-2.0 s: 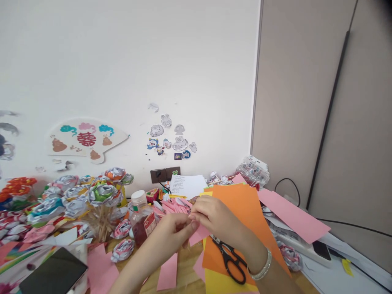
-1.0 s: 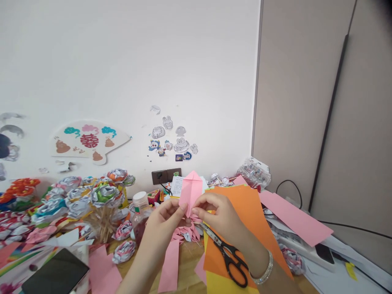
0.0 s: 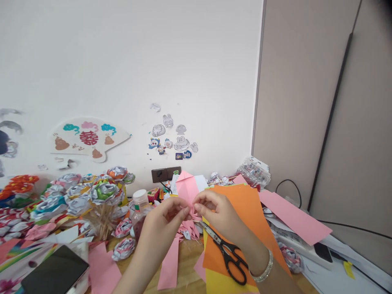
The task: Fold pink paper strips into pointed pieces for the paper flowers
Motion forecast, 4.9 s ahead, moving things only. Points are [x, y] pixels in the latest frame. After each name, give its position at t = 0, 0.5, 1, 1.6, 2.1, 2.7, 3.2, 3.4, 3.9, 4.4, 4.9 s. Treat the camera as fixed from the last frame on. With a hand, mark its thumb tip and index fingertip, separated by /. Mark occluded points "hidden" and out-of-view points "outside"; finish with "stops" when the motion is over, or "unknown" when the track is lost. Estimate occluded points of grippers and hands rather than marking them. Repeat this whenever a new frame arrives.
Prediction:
left hand: [191, 208]/[191, 211] [191, 205]/[190, 209] [193, 204]/[189, 209] [194, 212]/[194, 215] [199, 214]/[193, 215] [198, 213]/[194, 214] [187, 208]/[191, 206] [191, 208]/[193, 205] [196, 210]/[191, 198] [196, 218]/[193, 204] [190, 207]/[189, 212]
right hand: [196, 206]/[194, 208] [195, 205]/[193, 203] [196, 208]/[196, 207] [197, 207]/[198, 204] [198, 208]/[199, 200] [197, 208]/[201, 196] [197, 206]/[198, 207] [197, 206]/[199, 207] [199, 208]/[199, 205] [202, 199]/[200, 198] [198, 204]/[196, 200]

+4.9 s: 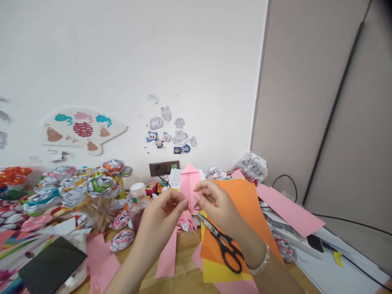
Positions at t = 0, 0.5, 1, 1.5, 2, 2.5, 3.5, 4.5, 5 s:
folded pink paper piece: [190, 187] [189, 186] [189, 187] [187, 187] [184, 186] [177, 186] [187, 204] [188, 211] [188, 210]
left hand: [188, 200]/[187, 206] [189, 199]/[187, 206] [187, 200]/[186, 206] [187, 199]/[183, 201] [185, 199]/[182, 201] [186, 197]/[178, 195] [179, 194]/[178, 195] [174, 201]/[176, 201] [184, 202]/[185, 201]
right hand: [196, 197]/[194, 193] [192, 200]/[193, 196] [192, 200]/[192, 197] [190, 204]/[192, 195] [189, 208]/[191, 194] [191, 204]/[194, 180] [200, 197]/[197, 196] [205, 203]/[194, 202] [203, 206]/[190, 204]

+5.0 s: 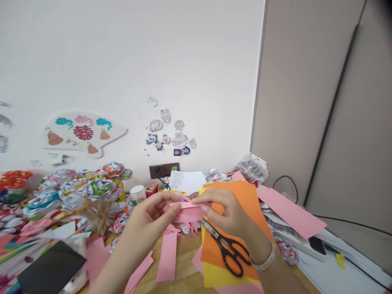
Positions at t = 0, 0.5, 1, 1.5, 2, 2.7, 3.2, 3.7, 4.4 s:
folded pink paper piece: [187, 212] [189, 214] [189, 215] [187, 217] [189, 216] [185, 221] [177, 197] [187, 203] [186, 205]
left hand: [184, 204]/[184, 203] [189, 207]/[189, 208] [188, 207]/[188, 212] [182, 205]/[185, 201] [180, 204]/[188, 202] [188, 211]/[189, 211] [176, 194]/[164, 180] unknown
right hand: [203, 208]/[189, 206] [194, 206]/[193, 216] [193, 206]/[187, 213] [199, 206]/[189, 202] [204, 200]/[196, 197] [191, 206]/[189, 213] [183, 207]/[185, 217] [198, 198]/[195, 204] [201, 198]/[194, 198]

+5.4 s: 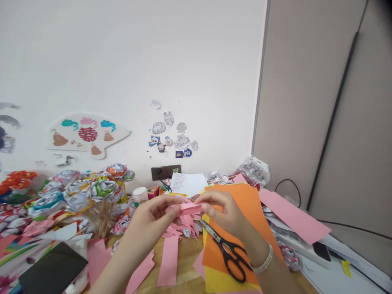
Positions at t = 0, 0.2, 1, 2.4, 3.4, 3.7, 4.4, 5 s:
folded pink paper piece: [189, 209] [191, 210] [196, 212] [196, 225] [194, 226] [194, 224] [194, 219] [190, 212]
left hand: [184, 205]/[186, 204] [187, 207]/[190, 206] [188, 208]/[187, 216] [194, 220]/[189, 240] [188, 223]/[178, 242] [185, 223]/[179, 240] [195, 223]/[196, 226] [192, 212]/[194, 209]
right hand: [201, 206]/[195, 205] [198, 207]/[194, 208] [204, 203]/[205, 213] [198, 219]/[200, 228] [204, 218]/[209, 227] [206, 217]/[212, 226] [210, 212]/[211, 221] [204, 210]/[199, 210]

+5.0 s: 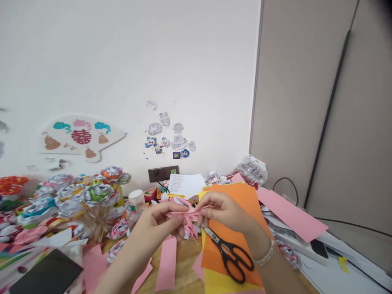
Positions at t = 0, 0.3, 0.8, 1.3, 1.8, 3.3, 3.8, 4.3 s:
folded pink paper piece: [187, 214] [192, 210] [181, 207] [172, 212] [166, 213] [179, 210] hidden hidden
pink paper strip: [167, 264] [167, 264] [167, 264] [167, 264] [167, 264] [167, 264] [169, 274] hidden
left hand: [189, 214]/[191, 211] [190, 211]/[191, 208] [179, 198]/[178, 206] [172, 196]/[173, 197] [171, 193]/[171, 206] [170, 195]/[168, 194] [183, 252]/[171, 254] unknown
right hand: [201, 212]/[196, 212] [201, 206]/[199, 204] [183, 217]/[186, 224] [170, 223]/[178, 240] [165, 235]/[171, 253] [187, 217]/[191, 230] [192, 219]/[201, 224] [199, 211]/[202, 218]

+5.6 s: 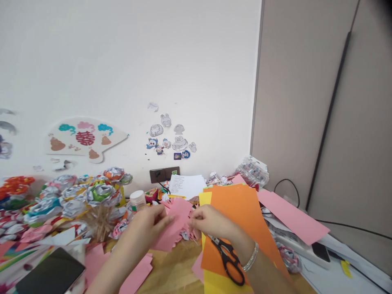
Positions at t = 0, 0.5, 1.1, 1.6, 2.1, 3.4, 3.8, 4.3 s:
pink paper strip: [172, 225] [165, 223] [173, 215] [183, 220] [184, 215] [191, 224] [193, 225] [193, 229]
pink paper strip: hidden [180, 233] [176, 274] stops
left hand: [175, 216]/[161, 225] [169, 216]/[156, 224] [174, 208]/[174, 207] [182, 208]/[183, 215] [192, 210]/[192, 198] [195, 212]/[195, 227] [198, 213]/[197, 227] [202, 218]/[197, 229]
right hand: [190, 223]/[193, 234] [191, 220]/[197, 224] [182, 222]/[184, 230] [194, 210]/[206, 217] [190, 205]/[193, 220] [191, 203]/[195, 207] [192, 204]/[197, 208] [195, 203]/[199, 206]

